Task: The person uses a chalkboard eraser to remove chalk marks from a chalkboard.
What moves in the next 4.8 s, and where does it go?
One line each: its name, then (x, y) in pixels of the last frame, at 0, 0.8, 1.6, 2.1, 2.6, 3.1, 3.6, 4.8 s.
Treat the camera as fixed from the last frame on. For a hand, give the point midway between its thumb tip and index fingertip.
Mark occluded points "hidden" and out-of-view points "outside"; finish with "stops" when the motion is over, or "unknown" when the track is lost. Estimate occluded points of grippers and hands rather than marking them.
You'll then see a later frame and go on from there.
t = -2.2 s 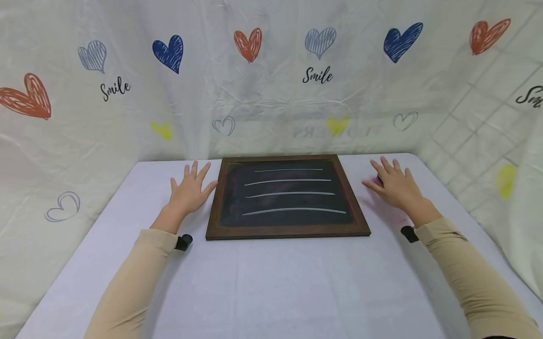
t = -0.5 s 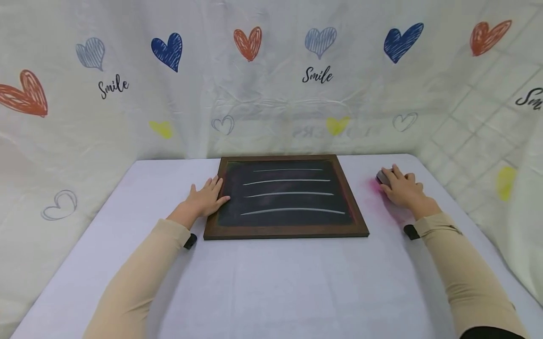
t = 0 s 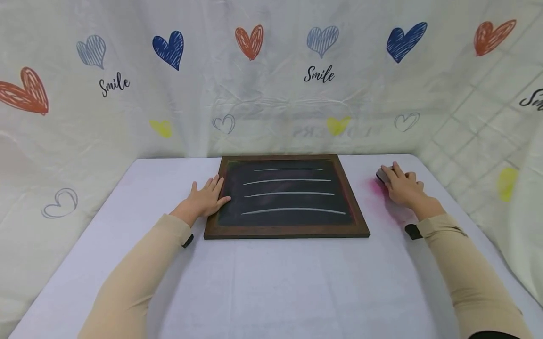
small gray chalkboard eraser: (386, 176) (359, 178) (341, 196) (342, 206) (340, 207) (331, 207) (315, 206) (239, 211)
right hand: (393, 173) (365, 177) (347, 198) (348, 207) (346, 211) (337, 211) (321, 210) (244, 216)

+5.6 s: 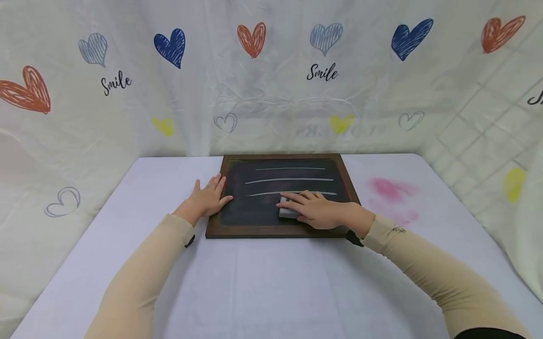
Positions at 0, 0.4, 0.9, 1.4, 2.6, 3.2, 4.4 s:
small gray chalkboard eraser: (289, 207) (327, 201) (325, 211) (297, 208) (293, 203) (315, 202) (278, 204)
right hand: (295, 212) (332, 205) (332, 215) (302, 213) (298, 207) (319, 204) (283, 208)

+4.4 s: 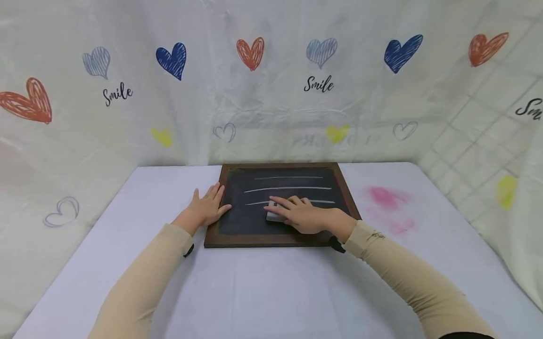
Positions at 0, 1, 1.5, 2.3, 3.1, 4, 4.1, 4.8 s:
small gray chalkboard eraser: (277, 211) (331, 198) (337, 191) (299, 194) (242, 199) (289, 194) (302, 194) (296, 194)
right hand: (282, 215) (337, 200) (343, 194) (303, 197) (246, 203) (294, 198) (306, 197) (299, 196)

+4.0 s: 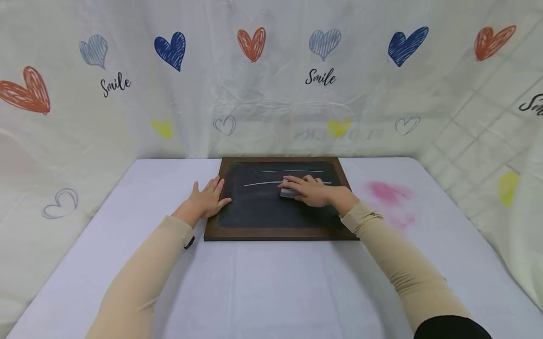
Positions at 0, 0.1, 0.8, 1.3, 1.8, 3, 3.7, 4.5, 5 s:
small gray chalkboard eraser: (289, 189) (302, 189) (296, 189) (252, 197) (259, 197) (318, 187) (297, 197) (336, 175) (315, 175)
right hand: (294, 192) (307, 192) (300, 191) (256, 202) (264, 201) (320, 190) (303, 201) (341, 177) (320, 177)

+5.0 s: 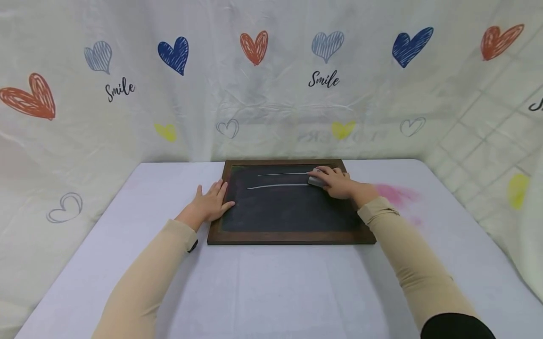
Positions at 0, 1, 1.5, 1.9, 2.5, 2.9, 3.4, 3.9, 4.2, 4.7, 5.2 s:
small gray chalkboard eraser: (318, 178) (242, 186) (259, 182) (293, 177) (323, 178) (299, 177) (252, 185) (250, 186) (291, 178) (320, 176) (258, 185)
right hand: (324, 179) (247, 189) (263, 184) (298, 178) (328, 179) (304, 178) (257, 187) (256, 188) (296, 179) (324, 177) (263, 186)

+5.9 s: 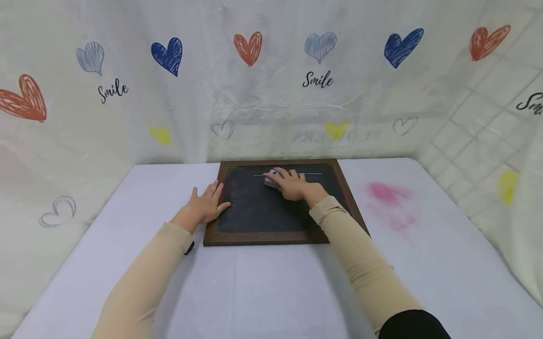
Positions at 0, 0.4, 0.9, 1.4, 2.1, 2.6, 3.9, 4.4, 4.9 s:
small gray chalkboard eraser: (274, 179) (316, 175) (290, 176) (238, 188) (296, 175) (316, 170) (249, 173) (268, 171) (315, 168)
right hand: (278, 180) (321, 175) (294, 177) (243, 190) (302, 175) (322, 170) (253, 174) (272, 171) (320, 167)

